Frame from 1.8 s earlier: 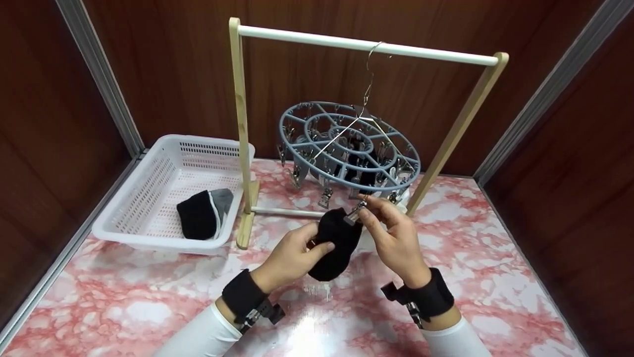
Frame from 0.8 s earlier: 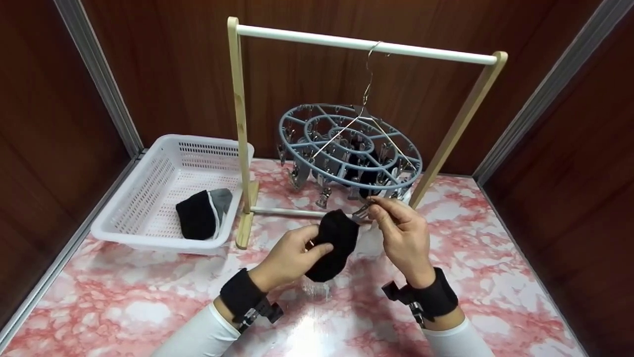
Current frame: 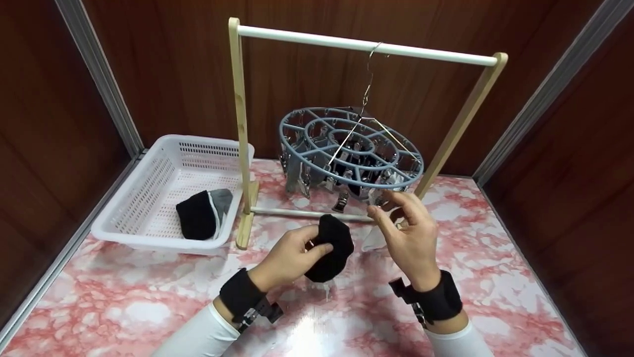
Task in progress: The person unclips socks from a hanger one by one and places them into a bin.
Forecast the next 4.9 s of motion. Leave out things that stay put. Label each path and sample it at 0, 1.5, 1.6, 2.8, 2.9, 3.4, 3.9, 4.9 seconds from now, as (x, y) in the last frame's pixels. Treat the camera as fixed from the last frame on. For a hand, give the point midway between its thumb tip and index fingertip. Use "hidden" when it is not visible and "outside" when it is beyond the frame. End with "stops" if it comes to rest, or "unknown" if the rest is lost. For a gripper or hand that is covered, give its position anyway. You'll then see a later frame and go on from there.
black sock: (331, 248) (212, 193) (208, 195) (212, 216) (214, 218) (200, 215) stops
white sock: (372, 236) (372, 236) (372, 236) (372, 236) (372, 236) (372, 236) (372, 236) (324, 240)
left hand: (338, 240) (211, 174) (207, 177) (204, 189) (208, 185) (263, 182) (318, 219) (327, 236)
right hand: (381, 198) (397, 186) (397, 186) (392, 192) (396, 192) (411, 185) (395, 190) (381, 202)

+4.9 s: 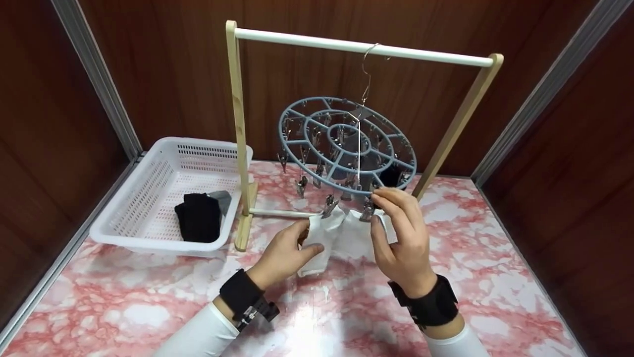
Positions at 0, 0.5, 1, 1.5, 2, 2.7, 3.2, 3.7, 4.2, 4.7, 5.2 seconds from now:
white sock: (321, 241) (330, 251) (335, 262) (337, 261) (334, 259) (328, 270) (322, 268) (311, 253) (275, 221) (223, 200) (212, 206)
left hand: (326, 237) (337, 250) (341, 265) (339, 262) (330, 259) (334, 263) (330, 259) (321, 244) (287, 213) (226, 187) (208, 184)
right hand: (378, 203) (361, 211) (354, 209) (361, 206) (367, 209) (373, 203) (371, 202) (401, 189) (401, 184) (392, 187) (388, 189)

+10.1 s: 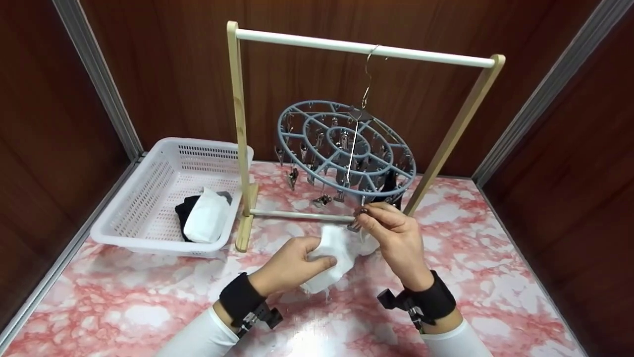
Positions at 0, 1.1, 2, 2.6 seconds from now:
white sock: (334, 258) (325, 259) (238, 198) (217, 202)
left hand: (338, 258) (333, 252) (247, 184) (213, 186)
right hand: (364, 211) (398, 191) (388, 192) (384, 193)

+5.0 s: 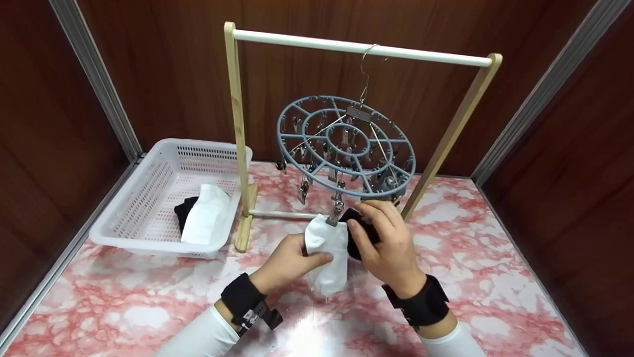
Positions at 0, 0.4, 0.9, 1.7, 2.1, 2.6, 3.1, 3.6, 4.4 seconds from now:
white sock: (328, 254) (330, 259) (331, 257) (330, 256) (326, 262) (325, 261) (322, 259) (277, 220) (211, 200)
left hand: (336, 252) (342, 256) (340, 253) (339, 252) (337, 256) (337, 254) (332, 250) (285, 203) (215, 185)
right hand: (359, 209) (351, 209) (356, 206) (359, 211) (361, 209) (364, 205) (393, 193) (391, 189) (385, 192)

